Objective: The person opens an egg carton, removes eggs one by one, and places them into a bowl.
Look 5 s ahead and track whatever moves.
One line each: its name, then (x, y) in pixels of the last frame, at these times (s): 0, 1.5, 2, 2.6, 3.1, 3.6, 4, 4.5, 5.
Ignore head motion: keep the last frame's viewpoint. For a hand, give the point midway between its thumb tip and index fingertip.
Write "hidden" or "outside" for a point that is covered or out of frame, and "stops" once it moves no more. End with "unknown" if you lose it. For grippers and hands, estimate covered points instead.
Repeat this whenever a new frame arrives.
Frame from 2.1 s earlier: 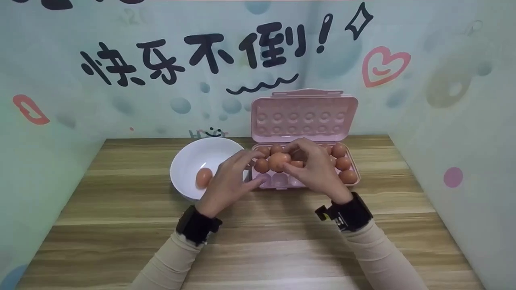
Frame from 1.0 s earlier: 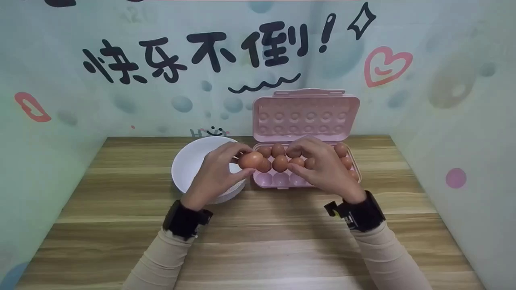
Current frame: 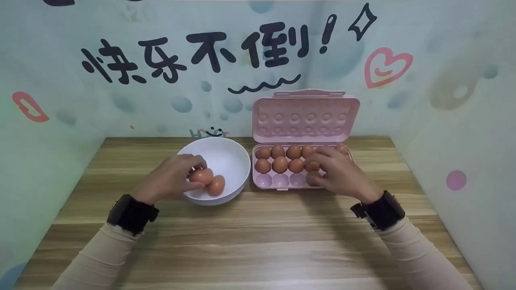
brown egg: (202, 176) (207, 172) (214, 167) stops
brown egg: (314, 178) (314, 178) (314, 180) (314, 179) (314, 179) (294, 166) (281, 170) (273, 175) (247, 166)
left hand: (203, 173) (206, 175) (225, 168) (250, 167) (255, 169) (261, 164) (268, 165) (274, 171) (248, 160)
right hand: (309, 166) (313, 168) (316, 173) (310, 176) (308, 174) (292, 160) (282, 164) (275, 169) (286, 164)

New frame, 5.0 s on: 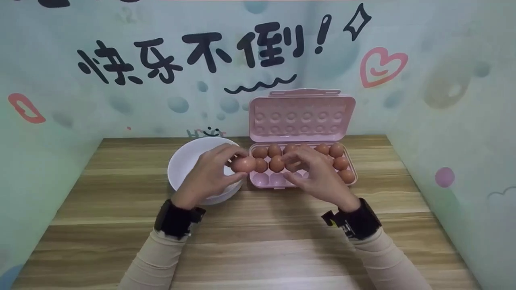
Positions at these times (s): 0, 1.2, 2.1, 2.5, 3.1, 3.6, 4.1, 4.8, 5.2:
brown egg: (244, 164) (204, 172) (200, 173) stops
brown egg: hidden hidden hidden hidden (324, 177) (325, 177) (326, 176) (305, 166) (282, 171)
left hand: (245, 159) (203, 169) (206, 178) (216, 168) (242, 167) (258, 175) (260, 175) (260, 171) (265, 172)
right hand: (281, 163) (303, 159) (306, 166) (310, 169) (317, 169) (323, 170) (327, 168) (303, 160) (284, 164)

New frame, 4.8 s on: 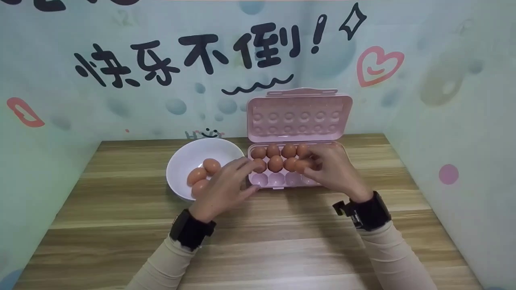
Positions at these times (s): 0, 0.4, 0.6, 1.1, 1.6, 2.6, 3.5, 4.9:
brown egg: (303, 166) (281, 171) (276, 176) (270, 180) (257, 174) (200, 178) (192, 186) hidden
left hand: (259, 171) (264, 173) (267, 174) (271, 177) (258, 170) (202, 172) (193, 179) (223, 165)
right hand: (301, 159) (282, 164) (276, 167) (270, 171) (277, 167) (305, 164) (306, 164) (326, 165)

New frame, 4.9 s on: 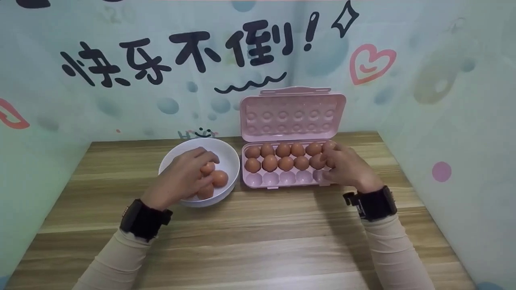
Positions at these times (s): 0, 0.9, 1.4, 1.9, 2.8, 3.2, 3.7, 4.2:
brown egg: hidden (334, 174) (334, 173) (304, 163) (270, 170) (265, 176) (257, 171) (230, 163)
left hand: (215, 165) (237, 168) (246, 170) (252, 168) (264, 170) (266, 171) (258, 167) (231, 159)
right hand: (320, 164) (334, 166) (336, 165) (302, 156) (272, 162) (267, 167) (273, 161) (279, 156)

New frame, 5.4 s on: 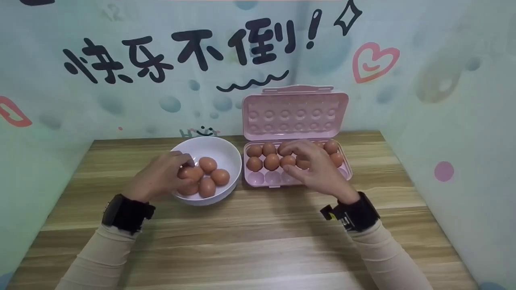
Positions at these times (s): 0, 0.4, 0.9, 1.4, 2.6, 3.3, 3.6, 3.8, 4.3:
brown egg: (189, 174) (195, 174) (201, 175) (204, 178) hidden hidden hidden hidden hidden
left hand: (190, 170) (197, 169) (201, 170) (201, 163) (227, 154) (232, 159) (230, 158) (231, 157) (235, 157)
right hand: (281, 155) (281, 155) (281, 155) (281, 153) (247, 160) (249, 160) (249, 160) (249, 155) (260, 150)

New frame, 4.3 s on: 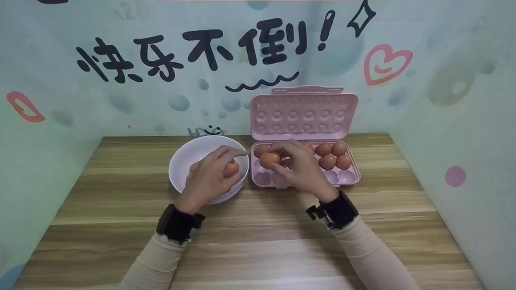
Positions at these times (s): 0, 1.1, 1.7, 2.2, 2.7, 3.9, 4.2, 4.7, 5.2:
brown egg: (269, 160) (259, 170) (235, 161) (216, 169) (208, 175) (211, 172) hidden hidden hidden
left hand: (243, 158) (258, 164) (236, 156) (220, 164) (207, 172) (220, 166) (236, 162) (253, 168) (255, 171)
right hand: (267, 152) (260, 162) (271, 151) (277, 147) (276, 148) (279, 150) (280, 152) (275, 158) (275, 165)

